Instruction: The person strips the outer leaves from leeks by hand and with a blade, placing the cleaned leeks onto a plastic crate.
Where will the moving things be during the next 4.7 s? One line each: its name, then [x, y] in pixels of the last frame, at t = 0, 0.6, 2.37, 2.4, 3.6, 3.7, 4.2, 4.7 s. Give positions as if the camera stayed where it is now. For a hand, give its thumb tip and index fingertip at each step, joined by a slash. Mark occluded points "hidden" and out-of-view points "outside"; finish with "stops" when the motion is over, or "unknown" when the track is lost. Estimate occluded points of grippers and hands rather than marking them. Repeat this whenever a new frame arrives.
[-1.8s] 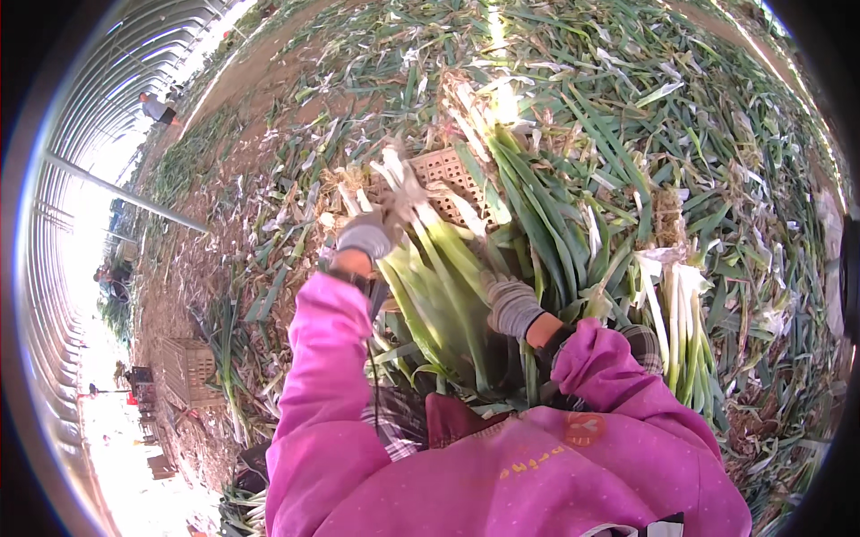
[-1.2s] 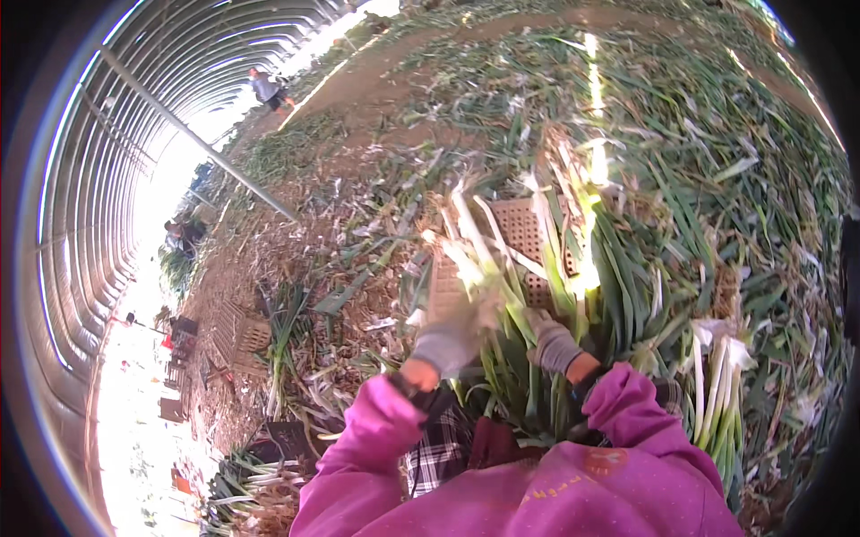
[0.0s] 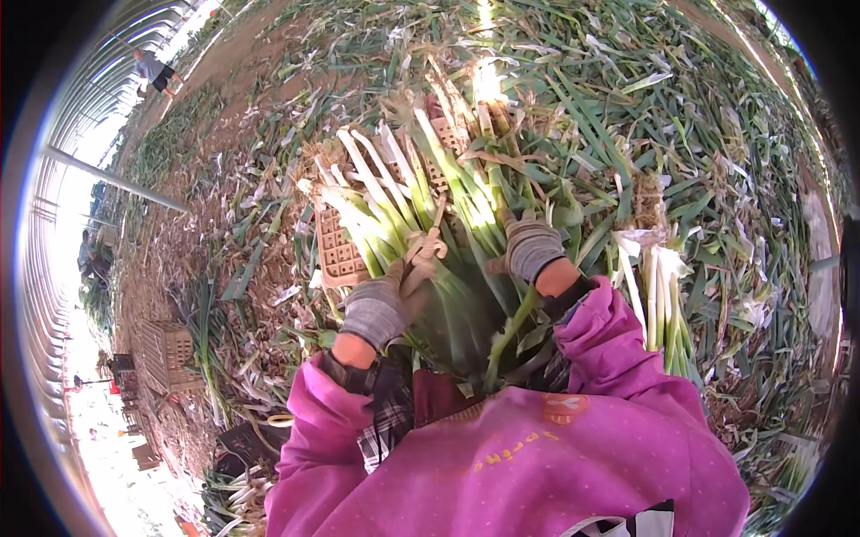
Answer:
tan leek peeling tool with hose: [422, 252] [416, 179] [474, 231] [468, 223] [422, 207] [422, 190] [416, 147] [409, 219]
leek with white stalk: hidden hidden [495, 176] [494, 177] [469, 212] [470, 208] [466, 209] [456, 230]
left hand: [423, 293]/[398, 257] [419, 197]/[395, 180] [467, 253]/[444, 226] [466, 252]/[441, 227] [426, 234]/[410, 196] [423, 216]/[407, 178] [419, 168]/[407, 144] [413, 243]/[390, 214]
right hand: [491, 267]/[507, 214] [462, 224]/[461, 209] [504, 194]/[510, 182] [504, 195]/[510, 184] [481, 263]/[484, 226] [483, 264]/[484, 227] [485, 263]/[483, 228] [471, 271]/[463, 255]

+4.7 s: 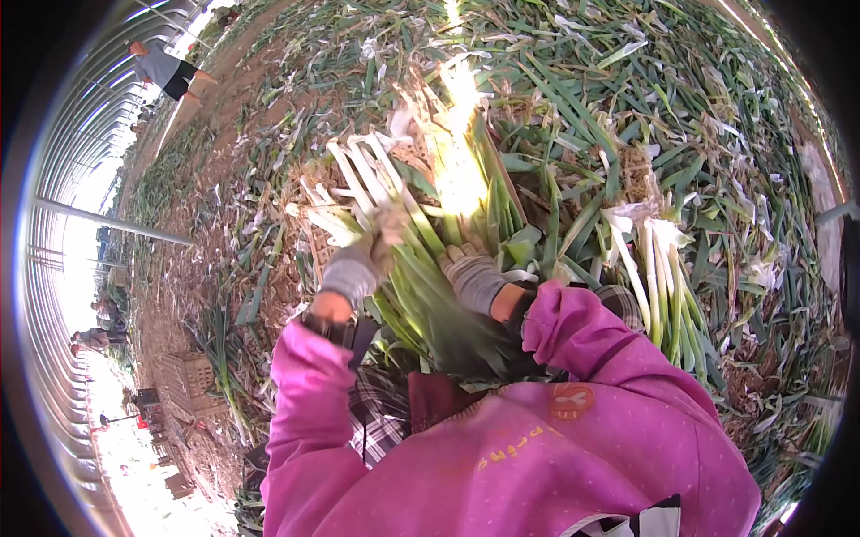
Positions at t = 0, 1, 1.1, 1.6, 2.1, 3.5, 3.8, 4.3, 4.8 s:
tan leek peeling tool with hose: [387, 228] [424, 265] [422, 240] [406, 149] [390, 156] [411, 181] [398, 147] [399, 146] [429, 241]
leek with white stalk: [427, 234] [415, 221] [415, 221] hidden hidden hidden hidden hidden hidden
leek with white stalk: hidden [453, 232] [450, 231] [443, 205] [429, 215] hidden hidden hidden hidden
leek with white stalk: hidden hidden hidden hidden hidden [451, 166] [449, 158] [455, 160] [440, 194]
left hand: [393, 251]/[369, 226] [424, 299]/[409, 263] [421, 270]/[400, 242] [412, 176]/[391, 156] [400, 170]/[381, 153] [410, 202]/[394, 170] [402, 162]/[381, 153] [402, 167]/[384, 149] [427, 274]/[405, 245]
right hand: [456, 270]/[447, 255] [462, 280]/[454, 268] [462, 278]/[454, 265] [462, 258]/[458, 237] [449, 265]/[444, 241] [466, 220]/[464, 209] [471, 224]/[467, 210] [476, 228]/[472, 211] [465, 259]/[455, 235]

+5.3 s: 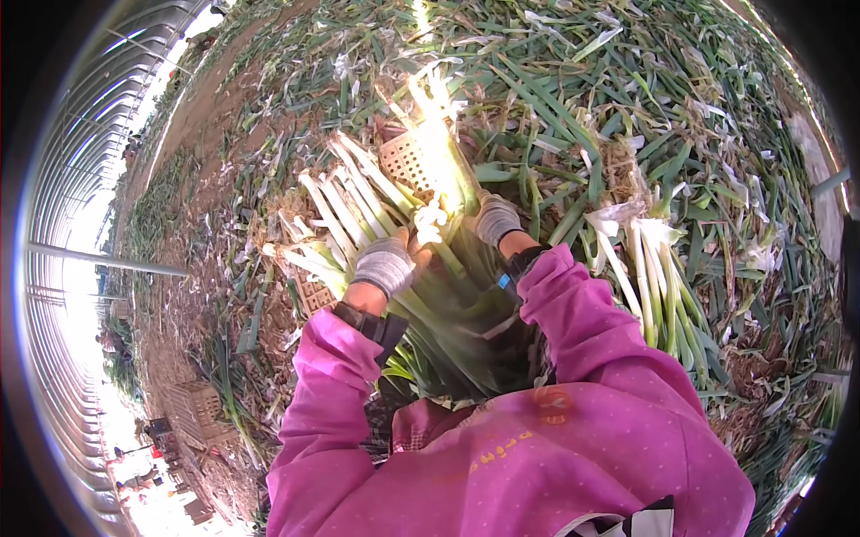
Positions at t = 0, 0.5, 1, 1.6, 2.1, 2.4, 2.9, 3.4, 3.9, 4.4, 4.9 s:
tan leek peeling tool with hose: [427, 226] [410, 187] [424, 256] [425, 189] [408, 145] [367, 132] [416, 244] [361, 178] [409, 238] [393, 185] [378, 142]
leek with dry outer skin: [465, 181] [467, 177] [465, 177] [470, 183] [469, 189] [441, 197] [461, 206] [415, 233] stops
leek with white stalk: hidden hidden hidden hidden hidden hidden hidden [452, 205] [450, 190] [452, 214] [443, 228]
left hand: [427, 250]/[406, 237] [410, 206]/[392, 193] [420, 289]/[408, 261] [420, 208]/[403, 198] [421, 157]/[410, 142] [390, 143]/[392, 120] [412, 282]/[405, 252] [371, 197]/[356, 189] [412, 263]/[395, 237] [395, 203]/[376, 185] [395, 164]/[376, 145]
right hand: [465, 219]/[479, 195] [468, 220]/[479, 188] [457, 228]/[471, 196] [459, 232]/[467, 205] [465, 242]/[472, 215] [464, 259]/[466, 235] [468, 238]/[472, 214] [458, 271]/[452, 251] [458, 212]/[461, 195] [467, 248]/[468, 232] [473, 269]/[471, 247]

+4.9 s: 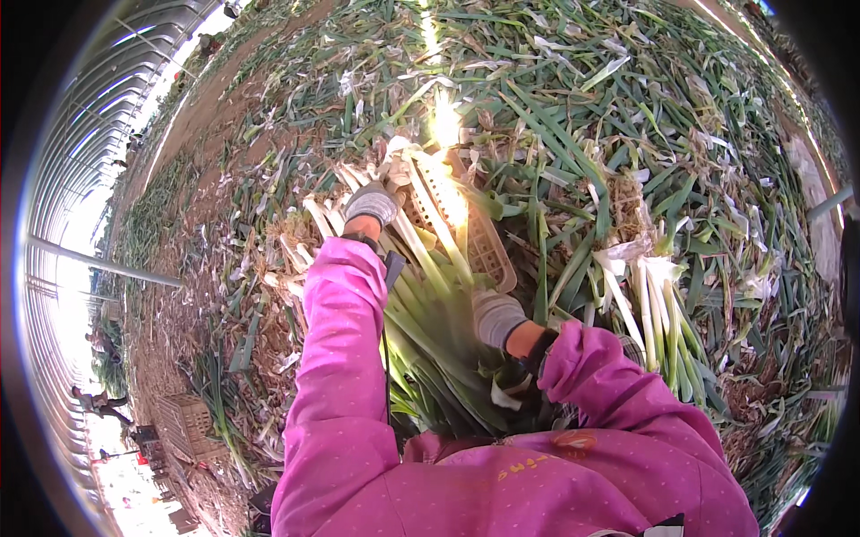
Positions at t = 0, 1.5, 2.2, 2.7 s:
tan leek peeling tool with hose: [395, 168] [358, 334] [354, 390] [352, 447]
leek with white stalk: [457, 262] [466, 289] [441, 266] [441, 266]
left hand: [412, 193]/[392, 171] [373, 362]/[342, 332] [363, 416]/[326, 387] [354, 473]/[315, 445]
right hand: [484, 305]/[484, 282] [481, 295]/[485, 278] [356, 438]/[349, 413] [338, 462]/[343, 436]

